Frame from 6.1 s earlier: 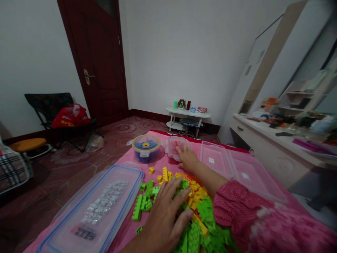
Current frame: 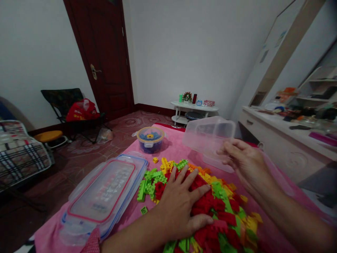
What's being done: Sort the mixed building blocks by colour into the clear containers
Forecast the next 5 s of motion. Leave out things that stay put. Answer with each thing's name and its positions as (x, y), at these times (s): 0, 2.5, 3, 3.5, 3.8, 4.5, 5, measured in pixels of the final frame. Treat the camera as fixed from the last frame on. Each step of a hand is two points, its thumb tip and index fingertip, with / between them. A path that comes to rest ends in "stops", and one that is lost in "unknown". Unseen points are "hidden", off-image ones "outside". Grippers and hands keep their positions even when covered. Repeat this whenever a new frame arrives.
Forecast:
small square clear container: (210, 143) (196, 141) stops
round yellow-rimmed lid: (151, 134) hidden (110, 188) stops
round clear container: (151, 143) (151, 143) (152, 140) (174, 133) (226, 169) (230, 177) (206, 171)
red building blocks: (206, 200) (194, 202) stops
blue building blocks: (151, 143) (151, 143) (152, 138) (174, 132) (226, 170) (231, 177) (198, 173)
pile of mixed building blocks: (200, 204) (209, 225) stops

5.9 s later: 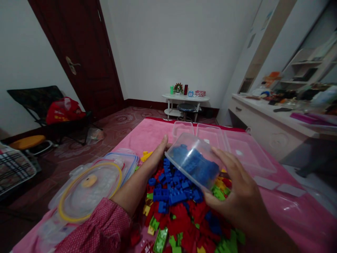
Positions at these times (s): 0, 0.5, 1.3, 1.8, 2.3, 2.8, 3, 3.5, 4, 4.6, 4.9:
small square clear container: (183, 130) (183, 130) (183, 130) (183, 130) (183, 130) (183, 130) (183, 130) (185, 136) (181, 139) stops
round clear container: (194, 162) (193, 172) (222, 158) (236, 153) (154, 127) (161, 129) (162, 128) (162, 128) (158, 129) (158, 133) (158, 132)
medium rectangular clear container: (212, 136) (212, 136) (212, 136) (212, 136) (212, 136) (212, 136) (212, 136) (210, 139) (208, 140) (207, 144) (207, 144)
large rectangular clear container: (249, 153) (249, 153) (249, 153) (249, 153) (249, 153) (249, 153) (249, 153) (249, 153) (249, 153) (254, 149) (255, 150)
left hand: (166, 136)/(183, 148) (168, 137)/(185, 150) (178, 141)/(184, 151) (197, 142)/(197, 131) (149, 128)/(147, 128) (155, 127)/(151, 126) (166, 132)/(169, 124) (172, 141)/(172, 140) (166, 142)/(173, 135) (161, 143)/(167, 136) (162, 144)/(166, 137)
right hand: (211, 183)/(215, 149) (214, 190)/(214, 160) (236, 177)/(241, 142) (254, 167)/(253, 138) (245, 159)/(232, 152) (239, 164)/(229, 159) (243, 156)/(235, 155) (214, 156)/(209, 147) (213, 156)/(206, 149) (235, 165)/(236, 160) (236, 166)/(230, 164)

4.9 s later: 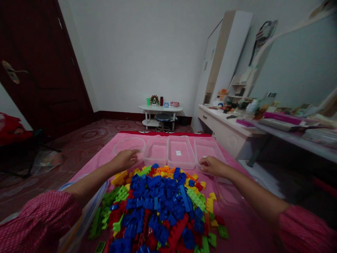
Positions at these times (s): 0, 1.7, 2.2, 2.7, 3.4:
blue building blocks: (155, 200) (155, 200) (155, 200) (155, 200) (166, 202)
pile of mixed building blocks: (158, 207) (158, 207) (158, 207) (166, 220) (166, 217)
left hand: (137, 160)/(141, 151) (135, 158)/(141, 147) (123, 174)/(132, 159) outside/(107, 230) (163, 224)/(156, 182)
right hand: (205, 168)/(200, 168) (222, 160)/(217, 152) unknown

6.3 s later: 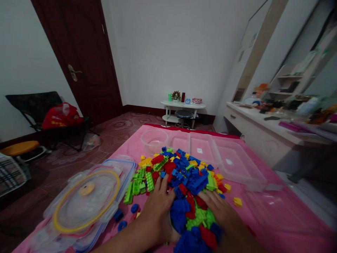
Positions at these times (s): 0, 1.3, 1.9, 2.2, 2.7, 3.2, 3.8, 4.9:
pile of mixed building blocks: (179, 191) (179, 201) (177, 202) (179, 201) (176, 199) (178, 201) stops
left hand: (181, 239)/(183, 188) (171, 155)/(167, 158) (179, 173)/(180, 175) (166, 157)/(163, 158) (175, 165)/(171, 166) (171, 158)/(169, 158) (113, 199)/(119, 181) (86, 222)/(97, 209)
right hand: (201, 237)/(196, 194) (202, 171)/(204, 166) (202, 186)/(198, 172) (207, 169)/(207, 168) (189, 169)/(185, 169) (208, 161)/(205, 158) (144, 252)/(136, 232) (159, 188)/(159, 184)

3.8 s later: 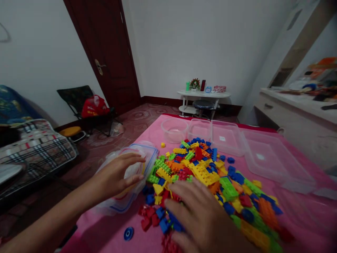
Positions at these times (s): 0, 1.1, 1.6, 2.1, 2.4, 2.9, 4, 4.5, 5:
pile of mixed building blocks: (205, 186) (203, 189) (210, 194) (207, 184) (205, 184) (203, 187) (203, 191) (201, 187) (199, 183)
left hand: (142, 176)/(145, 162) (122, 190)/(128, 182) outside/(187, 240) (195, 236)/(208, 195) (200, 184)/(197, 167) (186, 151)/(178, 146) (174, 228)/(186, 204) (191, 185)/(190, 153) (193, 237)/(214, 201)
right hand: (171, 223)/(163, 206) (182, 173)/(182, 170) unknown

